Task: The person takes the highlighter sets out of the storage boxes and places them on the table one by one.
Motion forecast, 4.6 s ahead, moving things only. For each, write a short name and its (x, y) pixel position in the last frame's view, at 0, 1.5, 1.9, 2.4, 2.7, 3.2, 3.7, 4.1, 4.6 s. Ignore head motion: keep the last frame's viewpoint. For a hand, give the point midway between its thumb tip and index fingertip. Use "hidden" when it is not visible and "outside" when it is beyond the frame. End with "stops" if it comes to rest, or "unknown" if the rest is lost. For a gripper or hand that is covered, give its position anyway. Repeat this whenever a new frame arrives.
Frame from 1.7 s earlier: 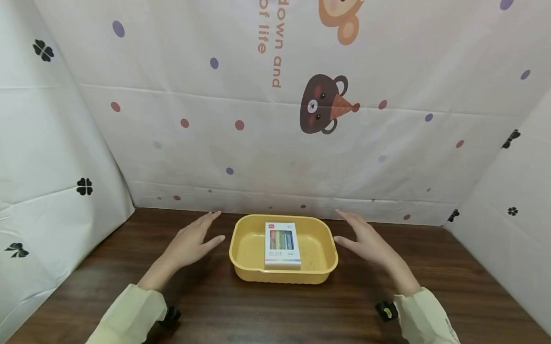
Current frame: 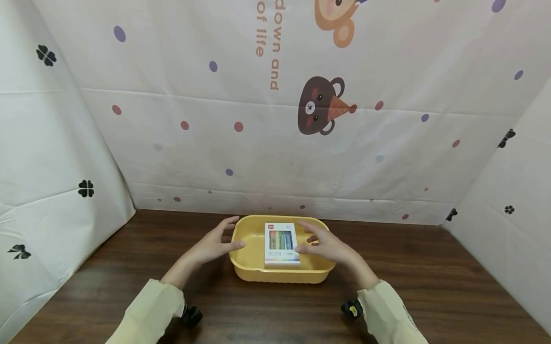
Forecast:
white highlighter box with red logo: (282, 244) (281, 243) (283, 241) (283, 239) (285, 238) (287, 237) (292, 235) (297, 234) (307, 231)
right hand: (298, 237) (290, 252) (291, 250) (292, 251) (292, 250) (296, 247) (301, 243) (307, 241) (317, 239)

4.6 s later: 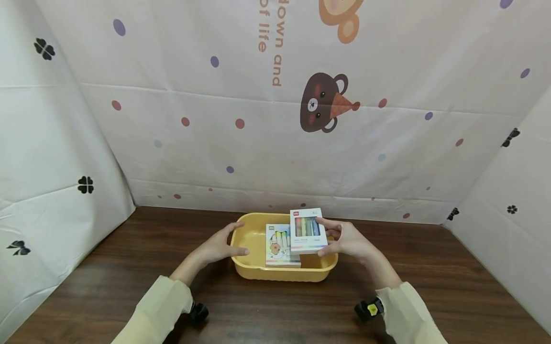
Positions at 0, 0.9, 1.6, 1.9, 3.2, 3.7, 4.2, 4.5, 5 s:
white highlighter box with red logo: (308, 229) (326, 227) (341, 229) (345, 230) (359, 241) (357, 247) (356, 253) (355, 256) (356, 258)
right hand: (318, 237) (338, 234) (355, 237) (360, 238) (375, 247) (373, 252) (371, 259) (370, 261) (369, 264)

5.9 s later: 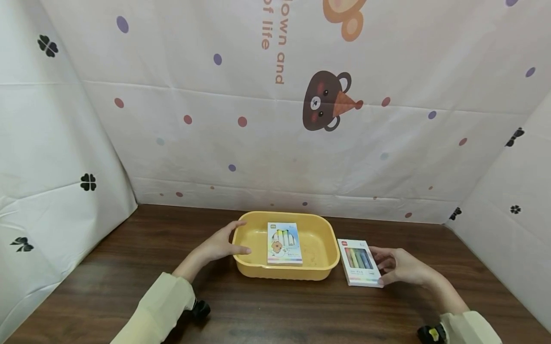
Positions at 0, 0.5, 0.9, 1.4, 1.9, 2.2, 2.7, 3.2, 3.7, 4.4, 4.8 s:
right hand: (378, 268) (377, 256) (372, 247) (362, 239) (349, 231) (342, 229) (327, 230) (316, 231) (307, 235) (301, 240) (297, 243)

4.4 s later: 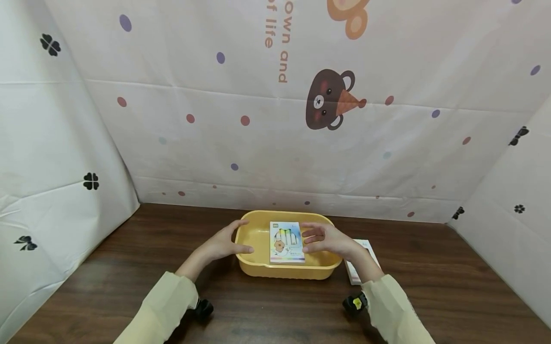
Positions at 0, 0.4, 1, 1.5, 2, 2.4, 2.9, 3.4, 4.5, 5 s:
pastel highlighter box with cartoon bear: (287, 242) (287, 242) (287, 242) (286, 241) (287, 240) (288, 238) (288, 237) (288, 236) (291, 231) (295, 230)
right hand: (304, 239) (300, 242) (297, 249) (297, 251) (298, 250) (297, 249) (298, 248) (299, 244) (303, 239) (307, 240)

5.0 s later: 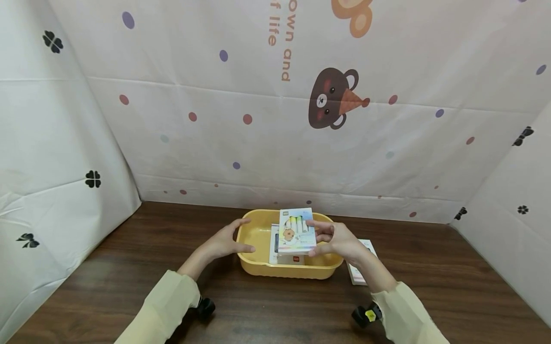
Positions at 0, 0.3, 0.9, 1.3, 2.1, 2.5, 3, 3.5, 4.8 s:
pastel highlighter box with cartoon bear: (297, 229) (300, 231) (304, 240) (307, 252) (306, 281) (307, 294) (305, 304) (305, 310) (308, 318)
right hand: (309, 240) (313, 242) (319, 251) (322, 263) (324, 296) (325, 309) (323, 322) (320, 326) (330, 314)

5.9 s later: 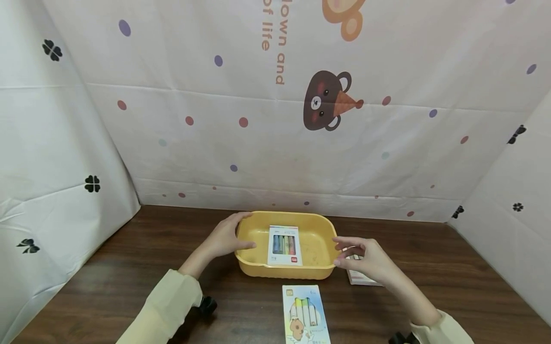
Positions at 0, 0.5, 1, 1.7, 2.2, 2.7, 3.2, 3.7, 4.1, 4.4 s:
white highlighter box with red logo: (284, 246) (284, 246) (284, 246) (285, 246) (284, 246) (284, 242) (284, 240) (285, 240) (282, 236) (276, 231)
left hand: (255, 230) (266, 230) (275, 236) (278, 239) (277, 239) (278, 237) (279, 236) (281, 237) (277, 233) (271, 229)
right hand: (337, 252) (339, 236) (337, 232) (332, 240) stops

